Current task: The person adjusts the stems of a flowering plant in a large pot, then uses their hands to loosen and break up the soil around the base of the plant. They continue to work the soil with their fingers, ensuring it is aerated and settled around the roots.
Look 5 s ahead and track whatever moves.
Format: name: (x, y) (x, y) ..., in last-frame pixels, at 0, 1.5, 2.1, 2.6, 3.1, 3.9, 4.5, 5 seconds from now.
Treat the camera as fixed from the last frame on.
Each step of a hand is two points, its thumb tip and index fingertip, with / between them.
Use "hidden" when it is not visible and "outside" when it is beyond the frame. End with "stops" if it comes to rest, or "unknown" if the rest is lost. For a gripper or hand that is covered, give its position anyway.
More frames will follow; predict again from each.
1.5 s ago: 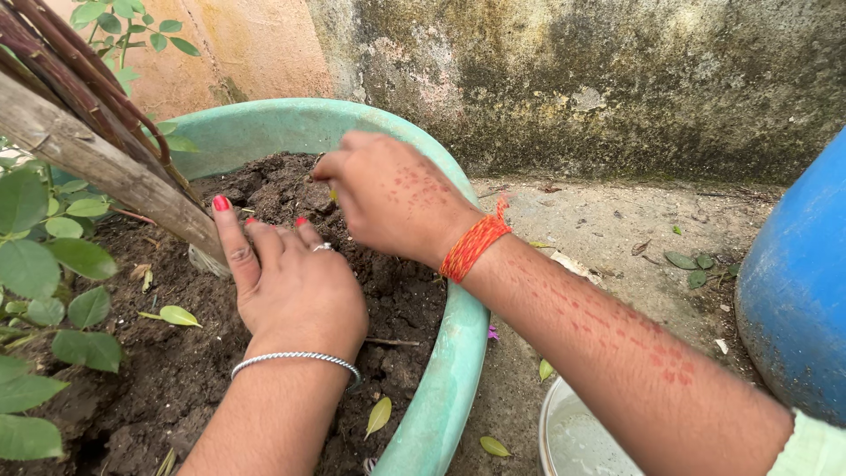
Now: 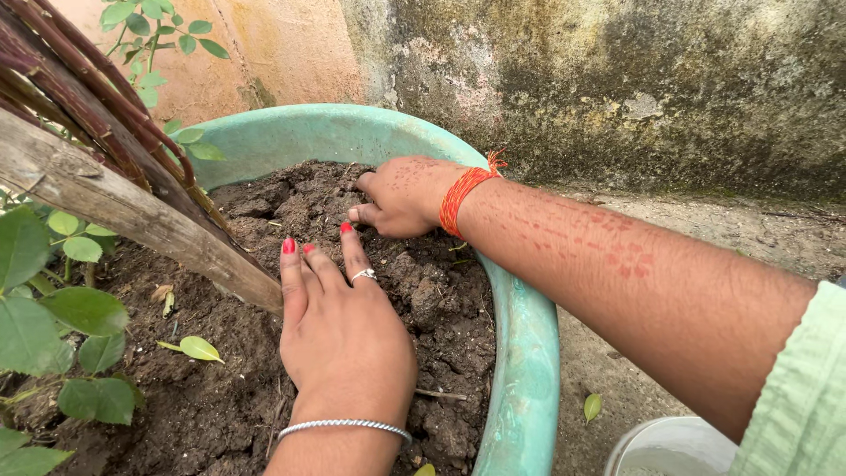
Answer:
left hand: (367, 303)/(339, 221) (367, 306)/(339, 226) (366, 305)/(340, 225) (364, 307)/(339, 225) (360, 309)/(337, 226) (349, 301)/(314, 247) (303, 312)/(296, 257) (356, 307)/(306, 255)
right hand: (353, 215)/(374, 195) (356, 193)/(364, 193) (373, 190)/(369, 191) (399, 137)/(376, 129) (379, 167)/(371, 150) (298, 223)/(279, 201) (235, 235)/(202, 220) (267, 223)/(250, 217)

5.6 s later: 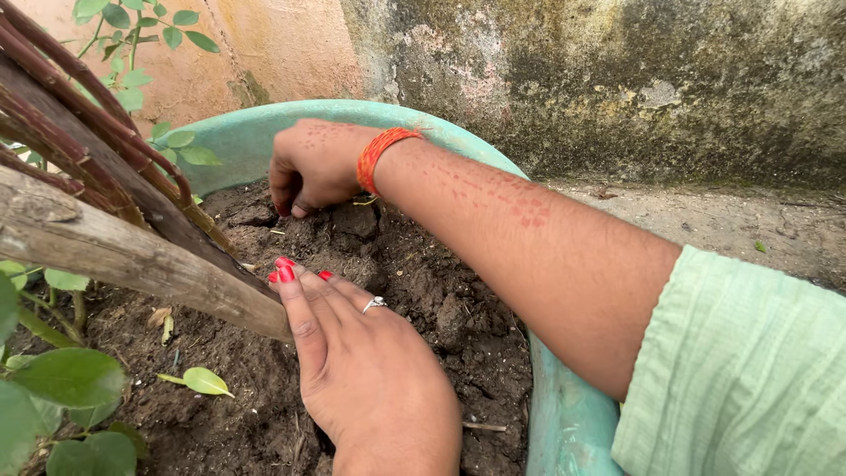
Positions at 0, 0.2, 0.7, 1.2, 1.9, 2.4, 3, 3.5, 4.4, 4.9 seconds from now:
left hand: (383, 324)/(321, 271) (383, 328)/(324, 272) (375, 321)/(317, 275) (373, 317)/(318, 269) (358, 310)/(312, 276) (367, 335)/(342, 268) outside/(311, 452) outside outside outside
right hand: (301, 216)/(278, 211) (310, 221)/(279, 210) (275, 253)/(282, 239) (294, 252)/(284, 240) (300, 251)/(291, 248) (353, 221)/(348, 209) (440, 413)/(414, 358) (433, 438)/(428, 416) outside/(428, 462) outside/(401, 474)

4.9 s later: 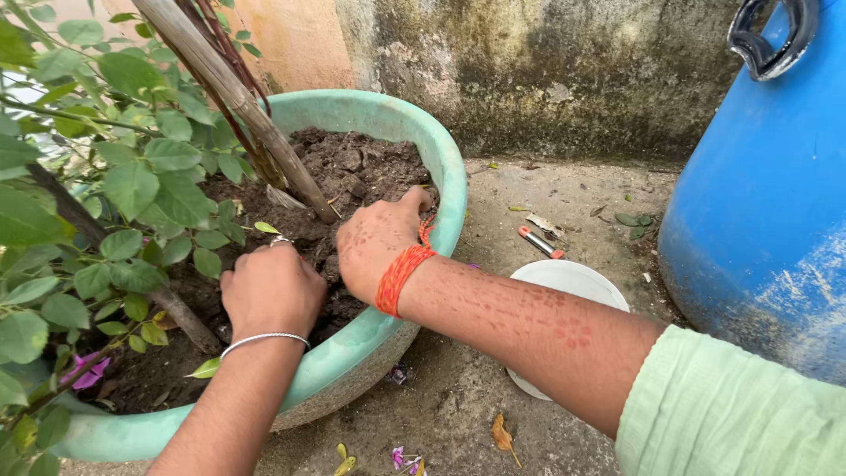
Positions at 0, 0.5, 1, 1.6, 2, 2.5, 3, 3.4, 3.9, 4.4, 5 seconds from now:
right hand: (372, 259)/(369, 252) (385, 257)/(373, 252) (360, 259)/(350, 252) (366, 244)/(356, 240) (362, 251)/(353, 248) (356, 250)/(355, 233) (372, 222)/(367, 209) (354, 247)/(353, 226) (357, 235)/(346, 227) (358, 246)/(344, 229) (342, 196)/(337, 189)

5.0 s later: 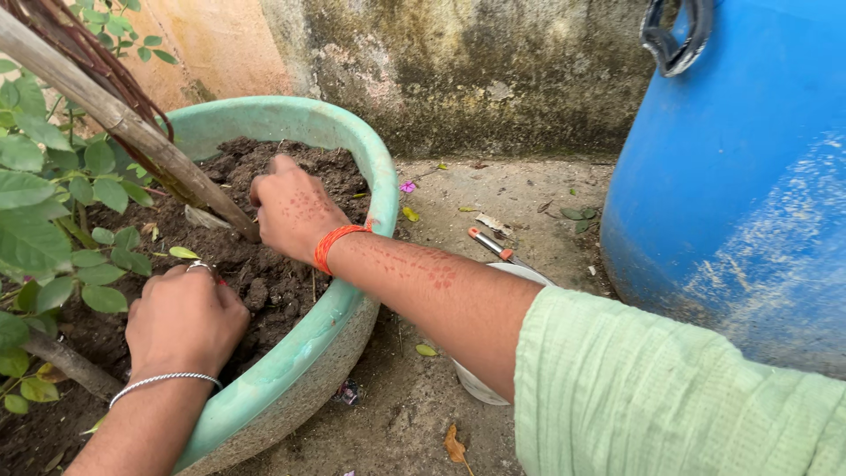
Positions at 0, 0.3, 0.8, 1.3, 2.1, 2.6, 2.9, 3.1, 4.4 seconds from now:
left hand: (226, 290)/(209, 294) (261, 277)/(239, 282) (224, 271)/(213, 272) (206, 248)/(194, 240) (238, 269)/(229, 272) (228, 257)/(215, 264) (230, 261)/(218, 266) (233, 266)/(220, 273) (236, 273)/(221, 275)
right hand: (266, 211)/(262, 204) (340, 163)/(338, 153) (306, 271)/(280, 268) (226, 345)/(261, 365) (302, 298)/(325, 297) (263, 338)/(299, 345) (257, 341)/(310, 334) (258, 348)/(307, 351) (267, 327)/(303, 323)

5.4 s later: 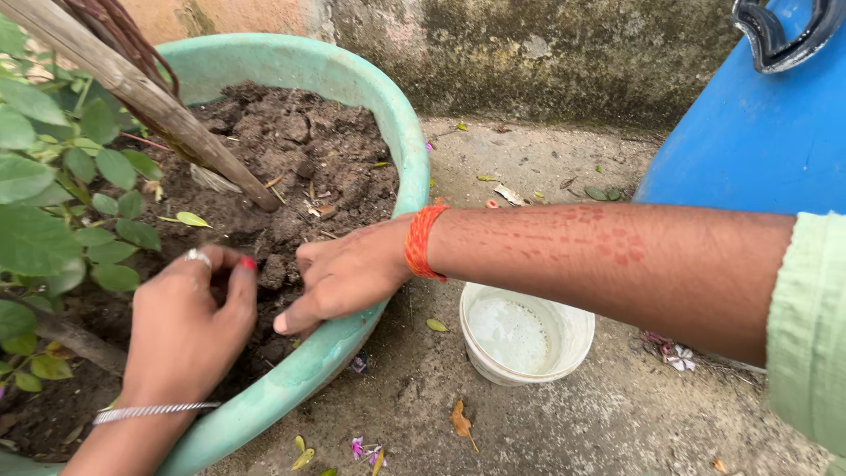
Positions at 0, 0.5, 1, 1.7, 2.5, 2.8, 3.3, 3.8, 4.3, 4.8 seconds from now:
small green leaf: (299, 341) (299, 341) (299, 341) (299, 341) (279, 296) (271, 277) (384, 402) (379, 431) stops
left hand: (245, 270)/(235, 266) (249, 339)/(237, 337) (309, 336)/(289, 337) (291, 347)/(270, 330) (284, 330)/(289, 313) (250, 296)/(244, 285) (354, 365)/(356, 347) (349, 297)/(322, 314) (323, 295)/(317, 317) (257, 297)/(275, 302)
right hand: (290, 328)/(319, 335) (299, 306)/(334, 304) (292, 249)/(325, 259) (289, 248)/(321, 259) (291, 248)/(314, 259) (293, 241)/(287, 235) (293, 231)/(276, 228) (326, 259)/(317, 258) (321, 264)/(355, 265) (303, 249)/(356, 277)

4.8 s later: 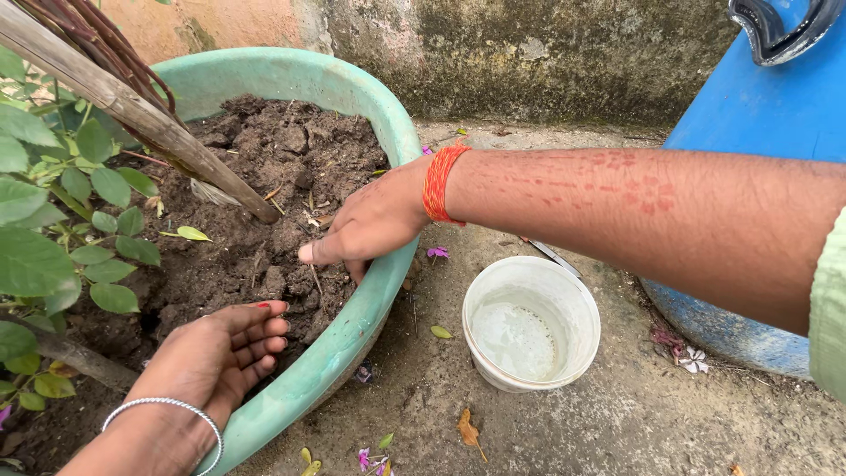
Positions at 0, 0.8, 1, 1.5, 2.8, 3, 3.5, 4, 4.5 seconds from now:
light green leaf with stalk: (192, 234) (192, 234) (192, 234) (192, 234) hidden hidden hidden hidden (365, 326)
narrow yellow-green leaf: hidden hidden hidden (407, 323) (456, 366) stops
left hand: (262, 307)/(280, 311) (257, 306)/(275, 312) (257, 305)/(275, 310) (261, 304)/(278, 308) (216, 287)/(202, 231) (212, 276)/(191, 222) (194, 266)/(192, 253) (196, 257)/(183, 218) (345, 333)/(347, 321)
right hand: (306, 259)/(359, 284) (328, 279)/(359, 293) (332, 280)/(332, 298) (368, 313)/(349, 300) (346, 261)/(340, 253) (344, 261)/(339, 252) (345, 260)/(340, 252) (342, 259)/(337, 250) (336, 258)/(337, 250)

